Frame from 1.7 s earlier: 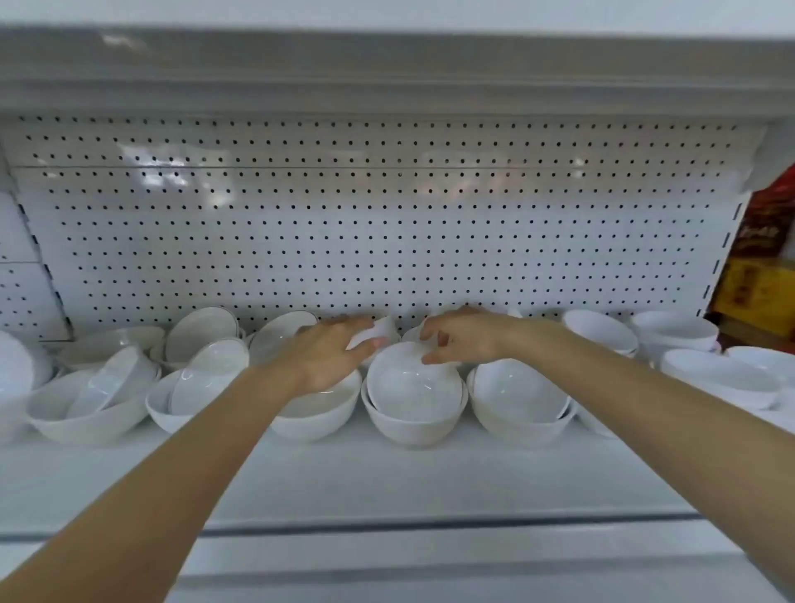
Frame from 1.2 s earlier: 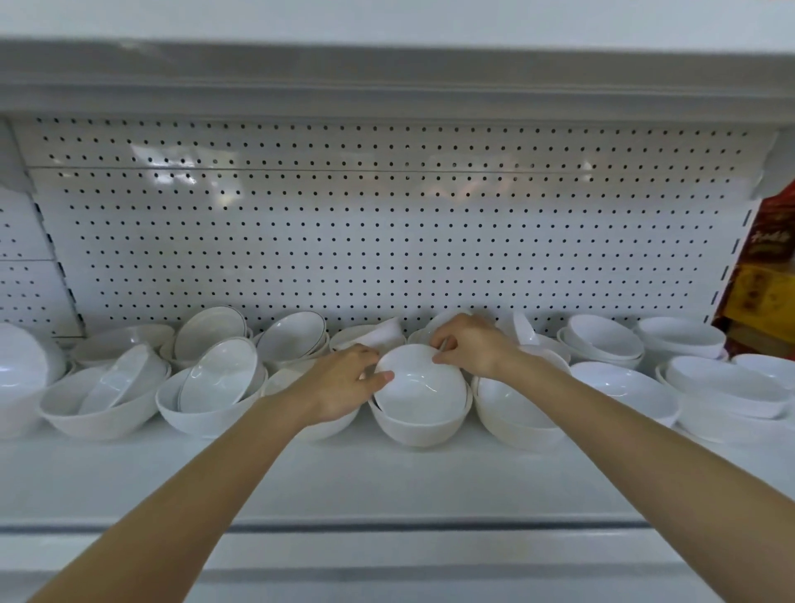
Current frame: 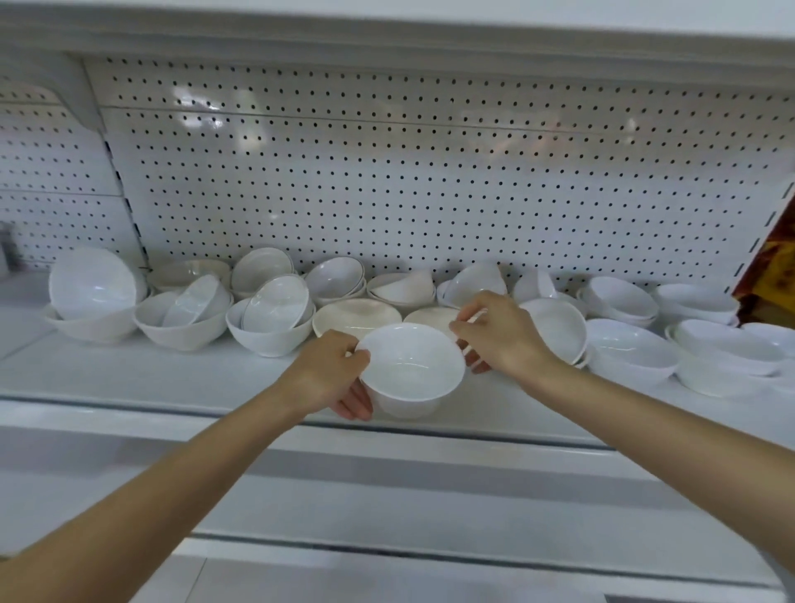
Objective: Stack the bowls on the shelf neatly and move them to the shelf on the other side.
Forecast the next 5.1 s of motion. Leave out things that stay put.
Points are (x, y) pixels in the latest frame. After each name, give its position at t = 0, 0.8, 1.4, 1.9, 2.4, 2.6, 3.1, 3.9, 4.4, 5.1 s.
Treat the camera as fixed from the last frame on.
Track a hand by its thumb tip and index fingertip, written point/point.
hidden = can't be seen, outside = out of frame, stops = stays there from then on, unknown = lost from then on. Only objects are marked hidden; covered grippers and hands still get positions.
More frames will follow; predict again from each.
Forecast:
small white bowl: (410, 369) (397, 385) (412, 386) (491, 407) (503, 401) (508, 401) (507, 400) (517, 425) stops
small white bowl: (555, 331) (555, 331) (555, 331) (555, 331) (555, 331) (555, 331) (544, 334) (549, 310) (512, 363) (512, 383)
left hand: (362, 353)/(367, 374) (357, 370)/(362, 387) (385, 376)/(387, 379) (471, 409)/(465, 410) (488, 398)/(478, 401) (492, 400)/(479, 400) (493, 389)/(481, 403) (484, 362)/(493, 416) (482, 356)/(475, 385) (484, 360)/(463, 381)
right hand: (453, 324)/(456, 322) (436, 387)/(420, 380) (461, 394)/(446, 388) (542, 408)/(528, 411) (552, 381)/(552, 397) (577, 334)/(588, 336) (571, 324)/(571, 324) (589, 313)/(604, 326) (555, 359)/(529, 352) (549, 376)/(530, 344)

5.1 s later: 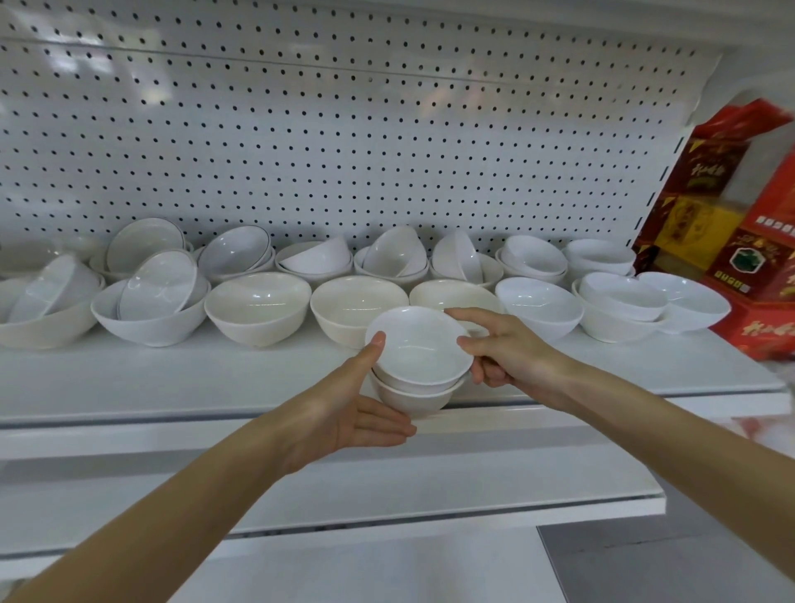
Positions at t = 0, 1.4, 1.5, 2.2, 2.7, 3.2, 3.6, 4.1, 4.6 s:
small white bowl: (456, 257) (452, 259) (453, 258) (458, 262) (463, 263) (471, 221) (443, 266) (425, 321) (423, 330)
left hand: (386, 330)/(374, 352) (396, 332)/(404, 414) (395, 329)/(403, 414) (395, 324)/(397, 406) (389, 326)/(395, 398) (390, 322)/(388, 397) (381, 316)/(395, 379) (371, 318)/(382, 361) (387, 324)/(401, 368)
right hand: (458, 339)/(441, 309) (466, 240)/(455, 228) (465, 237)/(454, 226) (448, 238)/(435, 234) (444, 236)/(438, 237) (465, 185)/(468, 195) (451, 223)/(455, 238) (434, 268)/(447, 295) (436, 284)/(439, 290)

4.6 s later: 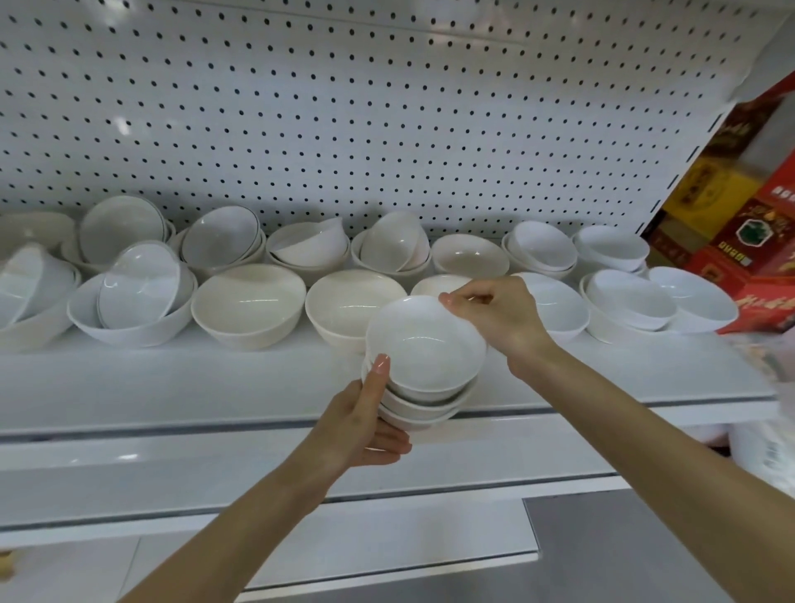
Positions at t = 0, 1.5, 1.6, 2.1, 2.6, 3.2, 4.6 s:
small white bowl: (425, 348) (429, 393) stops
small white bowl: (394, 242) (392, 241) (392, 241) (391, 243) (395, 227) (431, 247) (429, 343)
left hand: (388, 356)/(401, 384) (388, 336)/(399, 402) (389, 334)/(402, 390) (386, 331)/(396, 379) (383, 334)/(397, 384) (376, 335)/(393, 397) (387, 336)/(385, 360)
right hand: (440, 294)/(443, 303) (404, 226)/(408, 223) (404, 226)/(406, 224) (415, 236)/(413, 244) (426, 222)/(412, 219) (470, 243)/(465, 254) (471, 335)/(452, 344)

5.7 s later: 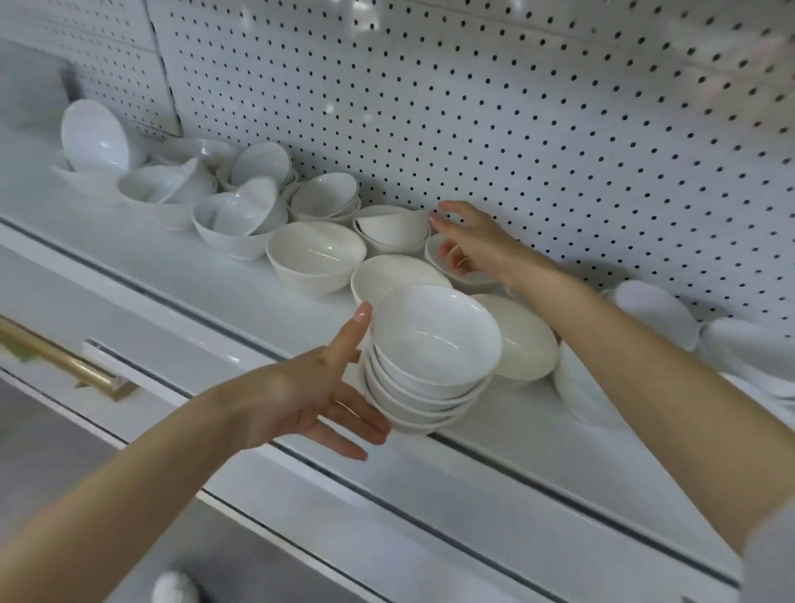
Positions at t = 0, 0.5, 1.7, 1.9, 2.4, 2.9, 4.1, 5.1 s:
small white bowl: (396, 229) (392, 226) (392, 223) (392, 223) (392, 224) (392, 224) (463, 193) (446, 307)
left hand: (372, 314)/(382, 352) (389, 304)/(381, 355) (393, 304)/(395, 356) (391, 304)/(395, 361) (390, 306)/(399, 357) (388, 305)/(397, 362) (383, 309)/(394, 382) (359, 303)/(382, 352)
right hand: (429, 216)/(430, 210) (407, 205)/(415, 224) (408, 225)/(411, 217) (412, 230)/(412, 219) (419, 211)/(430, 222) (413, 217)/(416, 221) (511, 187)/(492, 180) (498, 291)/(487, 294)

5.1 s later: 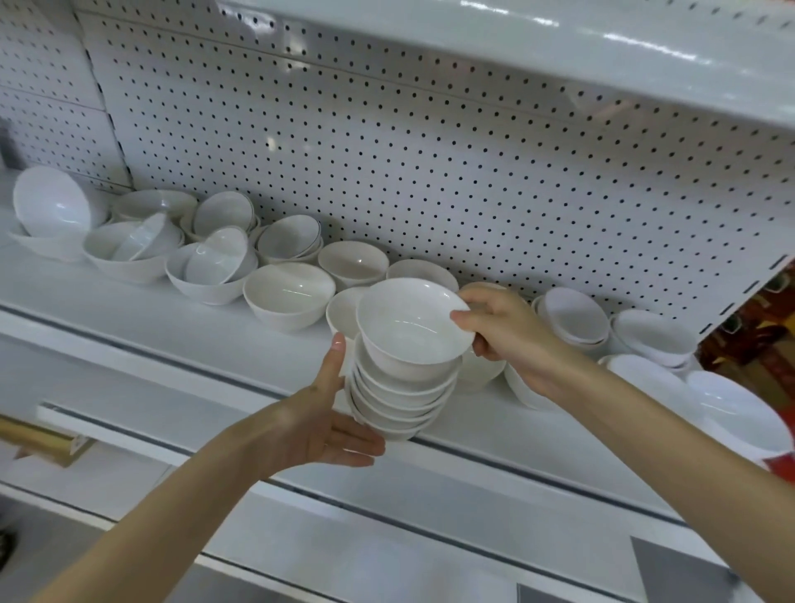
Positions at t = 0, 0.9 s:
left hand: (344, 337)/(362, 374) (360, 343)/(362, 375)

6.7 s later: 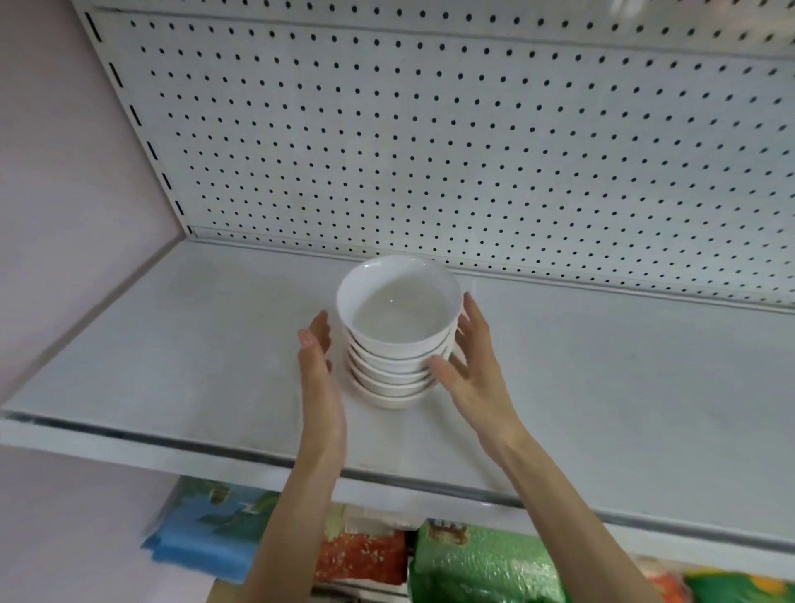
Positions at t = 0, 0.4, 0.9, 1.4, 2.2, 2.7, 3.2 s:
small white bowl: (391, 397) (392, 383) (400, 295) (403, 284) hidden hidden hidden
small white bowl: (393, 384) (395, 372) (402, 283) (403, 270) hidden hidden hidden
small white bowl: (395, 372) (396, 359) (403, 270) (403, 258) hidden hidden hidden
small white bowl: (396, 358) (397, 344) (404, 255) (403, 244) hidden hidden hidden
small white bowl: (397, 307) (400, 295) (404, 217) (405, 208) hidden hidden hidden
left hand: (300, 322)/(330, 305) (321, 354)/(352, 327) (333, 243)/(369, 253) (341, 224)/(350, 241) unknown
right hand: (420, 356)/(457, 293) (390, 391)/(435, 315) (395, 295)/(433, 247) (404, 288)/(450, 240) unknown

